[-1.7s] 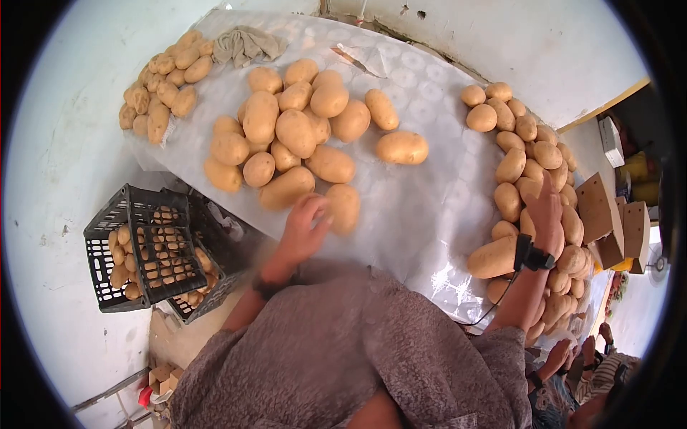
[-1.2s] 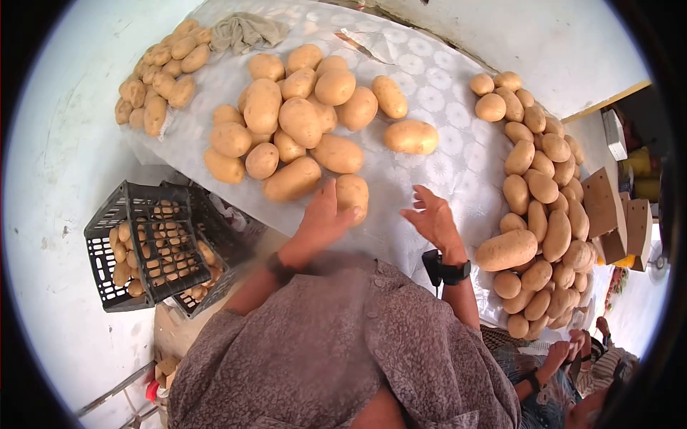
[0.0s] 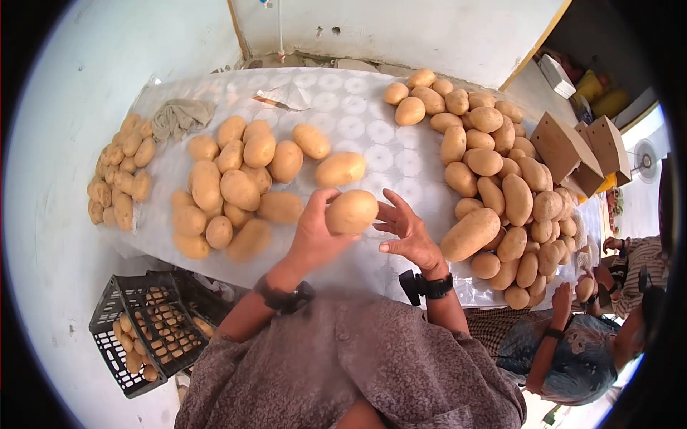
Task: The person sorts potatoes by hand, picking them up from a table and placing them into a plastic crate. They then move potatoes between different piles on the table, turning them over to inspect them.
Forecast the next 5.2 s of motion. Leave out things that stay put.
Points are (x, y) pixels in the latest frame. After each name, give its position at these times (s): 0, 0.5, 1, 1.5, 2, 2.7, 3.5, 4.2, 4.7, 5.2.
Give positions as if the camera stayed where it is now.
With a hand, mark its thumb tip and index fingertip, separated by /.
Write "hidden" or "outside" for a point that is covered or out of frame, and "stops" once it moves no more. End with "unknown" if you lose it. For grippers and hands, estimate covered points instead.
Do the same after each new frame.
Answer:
oval potato: (352, 212) (397, 227) (479, 207) (546, 221) (537, 232) stops
oblong yellowish potato: (340, 168) (340, 168) (340, 168) (340, 168) (340, 168) (342, 166) (347, 203) (395, 224) (469, 216) (554, 207)
left hand: (357, 233)/(338, 193) (391, 247)/(395, 208) (357, 244)/(361, 222) (329, 241)/(331, 224) (320, 246)/(320, 231) (346, 187)/(349, 155) (347, 207)/(350, 196) (381, 247)/(385, 210) (371, 248)/(379, 221) (358, 249)/(362, 229)
right hand: (376, 249)/(384, 192) (392, 251)/(396, 199) (475, 220)/(487, 192) (540, 223)/(552, 214) (529, 235)/(552, 227) (416, 230)/(428, 209) (371, 246)/(386, 220) (388, 246)/(391, 214) (448, 228)/(486, 202) (534, 208)/(561, 205)

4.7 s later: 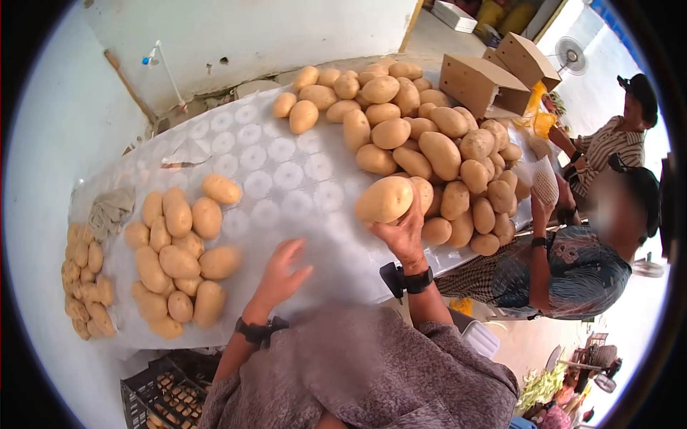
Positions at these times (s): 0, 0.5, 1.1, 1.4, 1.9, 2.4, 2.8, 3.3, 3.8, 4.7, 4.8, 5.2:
oblong yellowish potato: (384, 201) (476, 150) (449, 123) (450, 125) (456, 130) stops
oval potato: (152, 306) (152, 306) (152, 306) (152, 306) (152, 306) (152, 306) (152, 306) (152, 306) (155, 305) (163, 297) (176, 292) (224, 273)
left hand: (307, 269)/(304, 240) (297, 273)/(293, 253) (275, 284)/(271, 266) (264, 292)/(255, 277) (210, 322)/(199, 315) (207, 332)/(188, 328) (185, 335)/(156, 334) (171, 327)/(141, 316) (163, 317)/(144, 293) (170, 312)/(151, 282) (185, 307)/(165, 275) (224, 293)/(215, 262)
right hand: (367, 222)/(398, 178) (454, 160)/(485, 143) (447, 143)/(460, 124) (455, 138)/(474, 123) (340, 205)/(342, 185) (266, 291)/(254, 275) (267, 299)/(257, 283) (262, 302)/(256, 287) (264, 301)/(258, 285) (243, 306)/(230, 269) (236, 308)/(218, 261) (221, 304)/(217, 260)

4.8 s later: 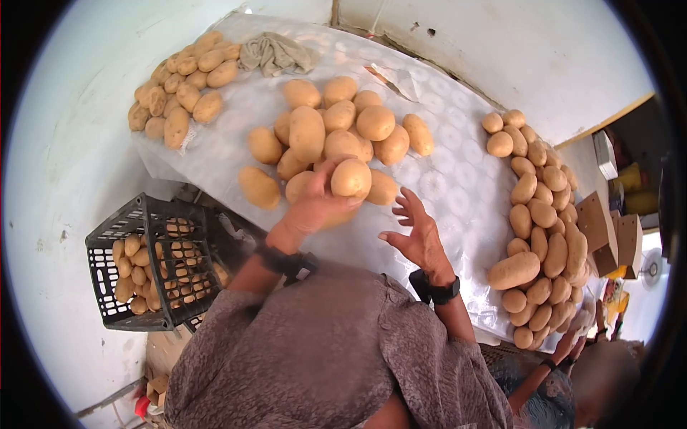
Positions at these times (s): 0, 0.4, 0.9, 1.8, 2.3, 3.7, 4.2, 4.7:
oval potato: (350, 179) (407, 204) (456, 228) (503, 223) stops
oblong potato: (343, 147) (343, 147) (343, 147) (343, 147) (343, 147) (346, 142) (437, 169) (510, 224)
left hand: (357, 201)/(354, 156) (403, 221)/(405, 189) (417, 242)/(432, 218) (390, 230)/(398, 214) (367, 217)/(372, 200) (331, 212)/(319, 176) stops
right hand: (381, 238)/(403, 189) (387, 226)/(409, 189) (446, 240)/(458, 215) (509, 225)/(498, 230) (485, 217)/(482, 228) (339, 161)/(355, 127) (445, 178)/(440, 149) (510, 222)/(522, 223)

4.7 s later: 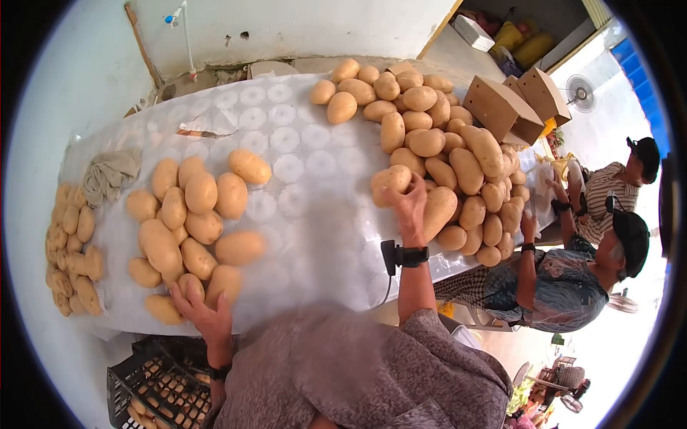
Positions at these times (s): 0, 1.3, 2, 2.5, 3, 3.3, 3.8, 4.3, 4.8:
oblong potato: (391, 184) (415, 169) stops
oblong potato: (190, 287) (179, 294) (242, 258) (368, 197) (392, 203) stops
long potato: (223, 287) (223, 287) (223, 287) (223, 287) (223, 287) (223, 287) (223, 287) (218, 295) (218, 301)
left hand: (217, 297)/(188, 278) (190, 300)/(161, 288) (245, 279)/(216, 249) (227, 286)/(216, 265) (219, 291)/(210, 270) (223, 294)/(209, 277) (226, 303)/(204, 284) (225, 313)/(193, 294) (220, 314)/(200, 297)
right hand: (387, 186)/(404, 172) (264, 251)/(261, 217) (240, 284)/(240, 233) (360, 207)/(370, 184) (393, 198)/(388, 203) (390, 201)/(385, 215) (314, 245)/(322, 227) (237, 302)/(207, 291) (231, 292)/(209, 282)

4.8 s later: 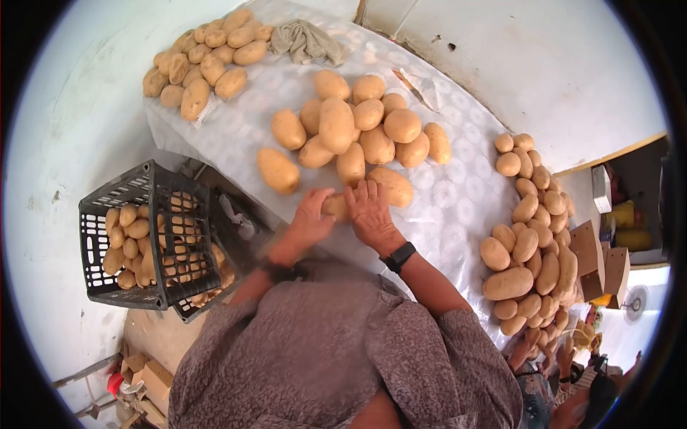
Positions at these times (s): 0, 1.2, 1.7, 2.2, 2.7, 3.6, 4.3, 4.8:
long potato: (343, 206) (521, 272) (541, 278) (547, 266) (547, 254) stops
long potato: (391, 187) (391, 187) (391, 187) (391, 187) (391, 187) (387, 184) (463, 216) (521, 269)
left hand: (330, 217)/(330, 189) (392, 236)/(399, 223) (385, 233)/(391, 223) (366, 222)/(370, 212) (335, 197)/(335, 180) (360, 189)/(361, 168) (423, 236)/(438, 208) (410, 237)/(425, 223)
right hand: (357, 210)/(351, 186) (529, 271)/(529, 265) (548, 271)/(549, 273) (550, 260)/(549, 264) (537, 237)/(551, 253) (382, 200)/(393, 172) (463, 231)/(469, 203) (524, 276)/(527, 263)

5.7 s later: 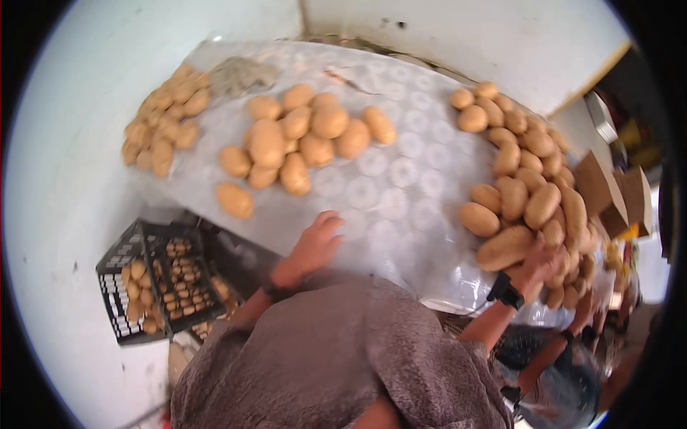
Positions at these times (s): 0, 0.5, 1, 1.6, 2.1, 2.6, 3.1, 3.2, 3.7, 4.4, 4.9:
oblong yellowish potato: (234, 199) (234, 199) (232, 196) (240, 206) (302, 201) (389, 196) (465, 218) (473, 218) (494, 160) (474, 163) (473, 165)
left hand: (338, 236)/(340, 221) (281, 225)/(271, 207) (245, 197)/(214, 194) (235, 212)/(228, 196) (302, 230)/(280, 181) (317, 231)/(311, 189) (311, 229)/(313, 197) (311, 230)/(312, 199) (310, 234)/(306, 205) (286, 212)/(271, 188) (286, 152)/(257, 129)
right hand: (541, 233)/(564, 242) (434, 205)/(449, 190) (291, 231)/(287, 209) (291, 234)/(297, 213) (296, 229)/(296, 192) (377, 220)/(392, 183) (459, 229)/(465, 209) (469, 227)/(474, 209) (481, 172)/(501, 159) (482, 173)/(489, 154) (412, 198)/(423, 186)

